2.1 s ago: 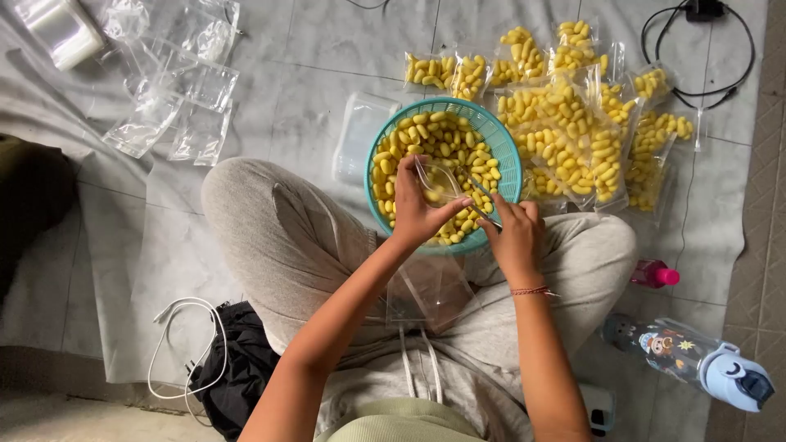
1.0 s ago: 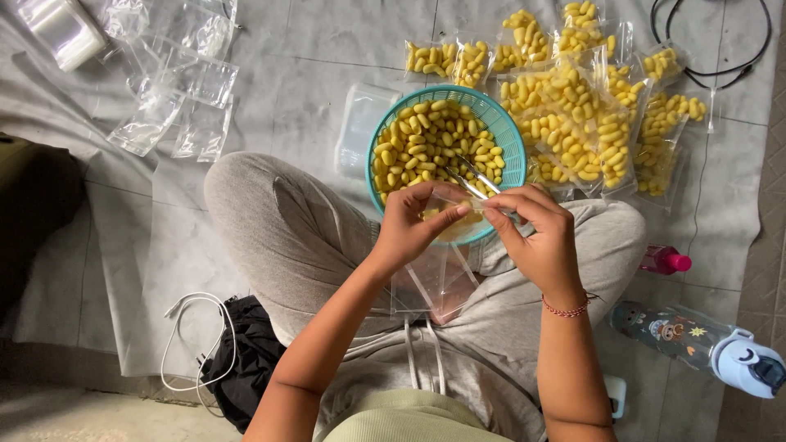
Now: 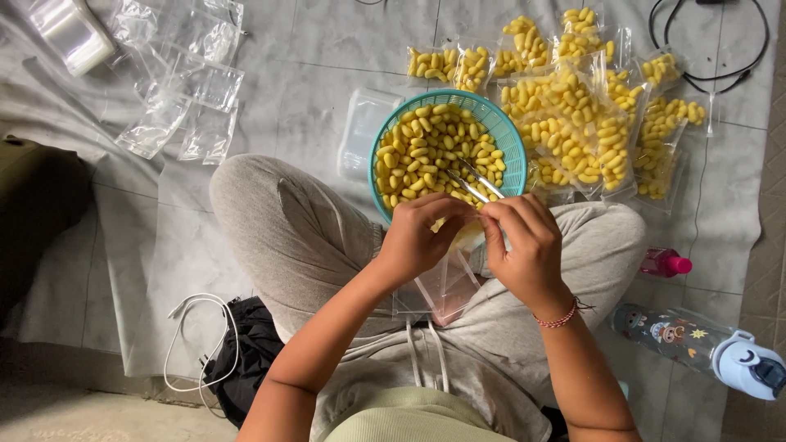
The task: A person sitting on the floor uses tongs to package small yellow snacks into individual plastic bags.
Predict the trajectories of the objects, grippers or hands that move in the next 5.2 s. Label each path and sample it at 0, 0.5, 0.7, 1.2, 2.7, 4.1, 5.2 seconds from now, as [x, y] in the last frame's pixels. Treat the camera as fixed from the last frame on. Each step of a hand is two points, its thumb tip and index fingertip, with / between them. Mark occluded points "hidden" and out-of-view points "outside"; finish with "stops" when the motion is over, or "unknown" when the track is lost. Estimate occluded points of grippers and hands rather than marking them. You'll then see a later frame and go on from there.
metal tongs: [476, 184] [476, 184] [476, 184] [476, 184] [476, 184] [451, 190] [496, 196]
clear plastic zip bag: [462, 228] [461, 235] [455, 242] [447, 256] [629, 151] stops
clear plastic zip bag: [446, 282] [446, 282] [446, 282] [446, 282] [449, 267] [428, 235] [414, 207]
left hand: [466, 215]/[474, 213] [464, 226]/[470, 227] [463, 229]/[467, 228] [456, 223]/[463, 221] [448, 328]/[478, 250] [446, 246]/[417, 205] [443, 217]/[420, 181]
right hand: [480, 209]/[480, 214] [471, 222]/[476, 226] [471, 224]/[475, 228] [485, 231]/[485, 233] [475, 263]/[466, 259] [452, 206]/[458, 183] [502, 220]/[511, 190]

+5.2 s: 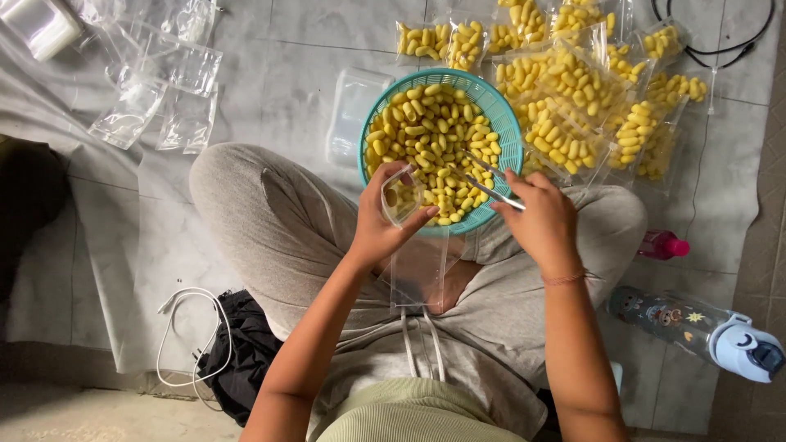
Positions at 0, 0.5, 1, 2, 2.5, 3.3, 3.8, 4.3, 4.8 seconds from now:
metal tongs: [491, 184] [476, 171] [525, 191] [482, 205] [460, 175] [503, 191] [456, 183] [474, 196] [481, 188]
clear plastic zip bag: [404, 201] [401, 194] [422, 193] [428, 182] [401, 192] [420, 181] [407, 184] [423, 180] [405, 185]
left hand: [436, 209]/[411, 170] [432, 205]/[406, 164] [451, 202]/[420, 157] [453, 191]/[417, 147] [437, 193]/[395, 161] [451, 186]/[409, 148] [442, 191]/[399, 152] [452, 187]/[412, 146] [439, 181]/[404, 152]
right hand: [498, 209]/[506, 176] [483, 195]/[487, 169] [528, 222]/[536, 184] [489, 235]/[496, 196] [460, 193]/[477, 171] [509, 221]/[516, 191] [463, 203]/[471, 184] [479, 229]/[486, 194] [482, 210]/[497, 184]

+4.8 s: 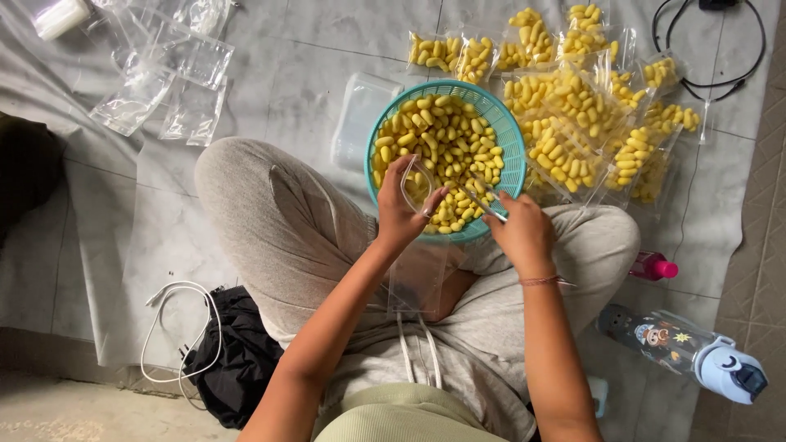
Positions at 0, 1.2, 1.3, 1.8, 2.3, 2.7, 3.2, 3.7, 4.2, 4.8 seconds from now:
metal tongs: [485, 199] [488, 227] [485, 230] [467, 191] [515, 194] [510, 193] [474, 175] [524, 176] [506, 201] [506, 184]
clear plastic zip bag: [418, 190] [436, 190] [448, 193] [426, 188] [434, 180] [448, 177] [428, 178] [437, 178] [440, 191] [428, 171]
left hand: [447, 189]/[416, 157] [456, 214]/[478, 178] [465, 220]/[487, 186] [451, 197]/[425, 145] [456, 189]/[426, 144] [471, 184]/[435, 143] [446, 200]/[429, 143] [433, 192]/[443, 164] [445, 203]/[447, 175] [439, 186]/[435, 177]
right hand: [485, 220]/[501, 196] [499, 244]/[494, 216] [491, 244]/[485, 217] [467, 203]/[475, 196] [509, 220]/[522, 189] [508, 224]/[527, 190] [476, 197]/[494, 176] [522, 204]/[535, 175] [545, 227]/[535, 188] [505, 205]/[516, 189]

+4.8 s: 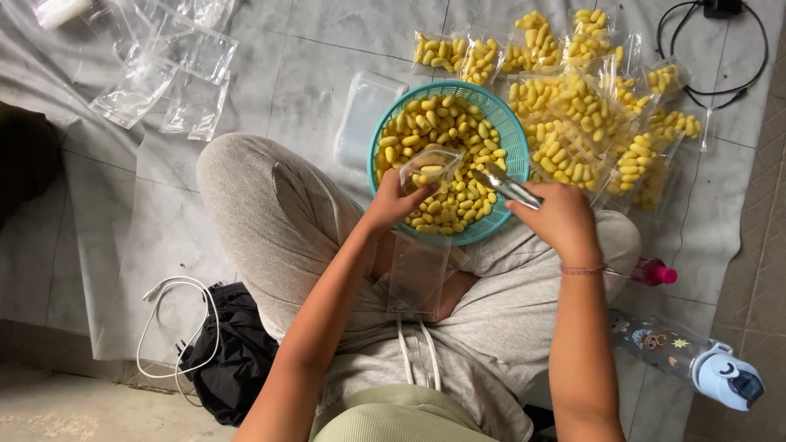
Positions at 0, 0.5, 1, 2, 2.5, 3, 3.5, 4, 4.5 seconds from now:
metal tongs: [508, 187] [507, 176] [511, 202] [492, 196] [518, 203] [489, 192] [536, 189] [521, 189] [533, 190]
clear plastic zip bag: [431, 172] [437, 179] [445, 195] [442, 192] [443, 194] [443, 191] [445, 191] [438, 182] [443, 181]
left hand: [442, 187]/[438, 178] [444, 196]/[444, 175] [452, 207]/[447, 197] [449, 203]/[451, 184] [450, 204]/[452, 187] [452, 204]/[447, 198] [451, 205]/[450, 195] [444, 187]/[444, 170] [452, 195]/[450, 171]
right hand: [507, 208]/[519, 192] [511, 197]/[518, 179] [531, 227]/[525, 187] [494, 212]/[502, 197] [534, 229]/[532, 192] [482, 204]/[493, 198] [541, 216]/[549, 177] [516, 207]/[528, 194] [536, 212]/[544, 185]

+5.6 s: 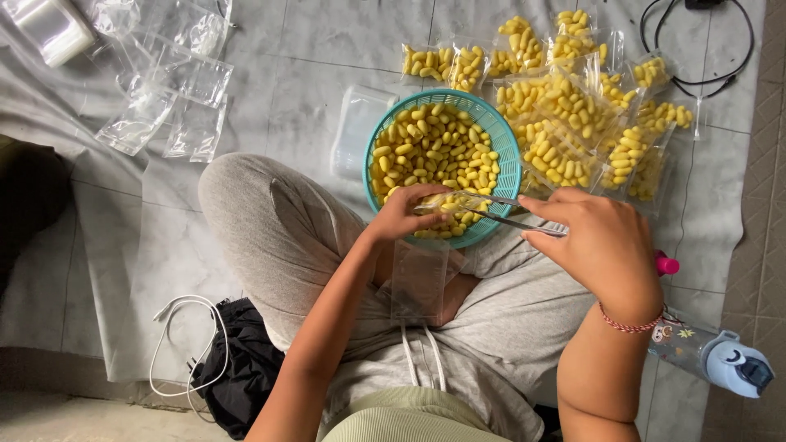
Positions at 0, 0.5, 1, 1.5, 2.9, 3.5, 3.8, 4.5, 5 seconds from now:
metal tongs: [506, 212] [521, 192] [499, 191] [501, 194] [501, 181] [484, 204] [480, 199] [482, 196] [468, 190]
clear plastic zip bag: [445, 206] [439, 196] [436, 191] [438, 193] [435, 191] [435, 199] [437, 198] [435, 199] [446, 208]
left hand: [446, 217]/[452, 191] [444, 203]/[445, 180] [444, 198]/[442, 183] [445, 201]/[443, 185] [443, 198]/[438, 194] [443, 208]/[443, 184] [445, 207]/[445, 182] [444, 184]/[448, 169] [469, 220]/[469, 179]
right hand: [528, 235]/[523, 203] [521, 216]/[531, 191] [494, 208]/[500, 187] [524, 218]/[520, 180] [507, 202]/[518, 182] [516, 222]/[517, 192] [507, 212]/[501, 188] [471, 203]/[491, 177] [464, 206]/[468, 196]

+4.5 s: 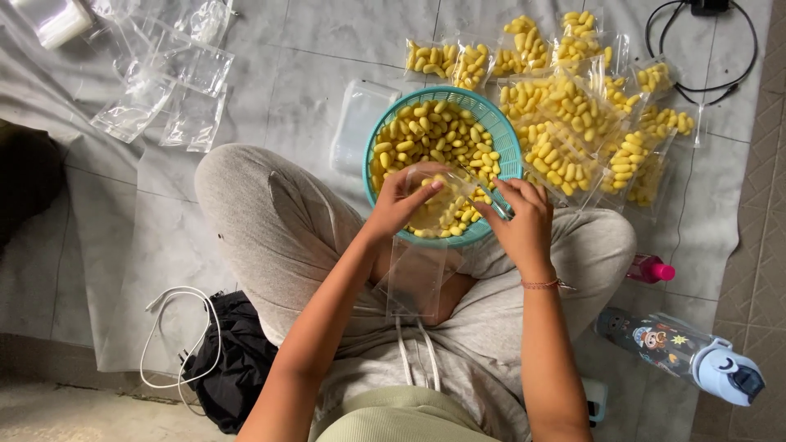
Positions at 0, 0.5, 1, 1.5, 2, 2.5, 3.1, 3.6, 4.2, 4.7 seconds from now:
clear plastic zip bag: [438, 199] [450, 209] [452, 223] [454, 227] [453, 228] [455, 228] [447, 245] [544, 171] [587, 140] [587, 140]
clear plastic zip bag: [415, 279] [415, 279] [415, 279] [415, 279] [415, 279] [415, 279] [415, 279] [415, 279] [416, 283] [440, 229]
left hand: [448, 184]/[452, 170] [473, 222]/[474, 180] [474, 206]/[472, 202] [474, 217]/[475, 206] [473, 215]/[469, 219] [463, 204]/[461, 206] [452, 213]/[452, 226] [417, 199]/[418, 185] [401, 249]/[402, 239] [412, 251]/[398, 187]
right hand: [473, 205]/[494, 178] [467, 207]/[472, 198] [484, 202]/[483, 204] [484, 203]/[481, 210] [478, 208]/[478, 214] [485, 207]/[486, 212] [463, 224]/[466, 226] [591, 194]/[585, 185] [433, 277]/[440, 274] [477, 253]/[476, 248]

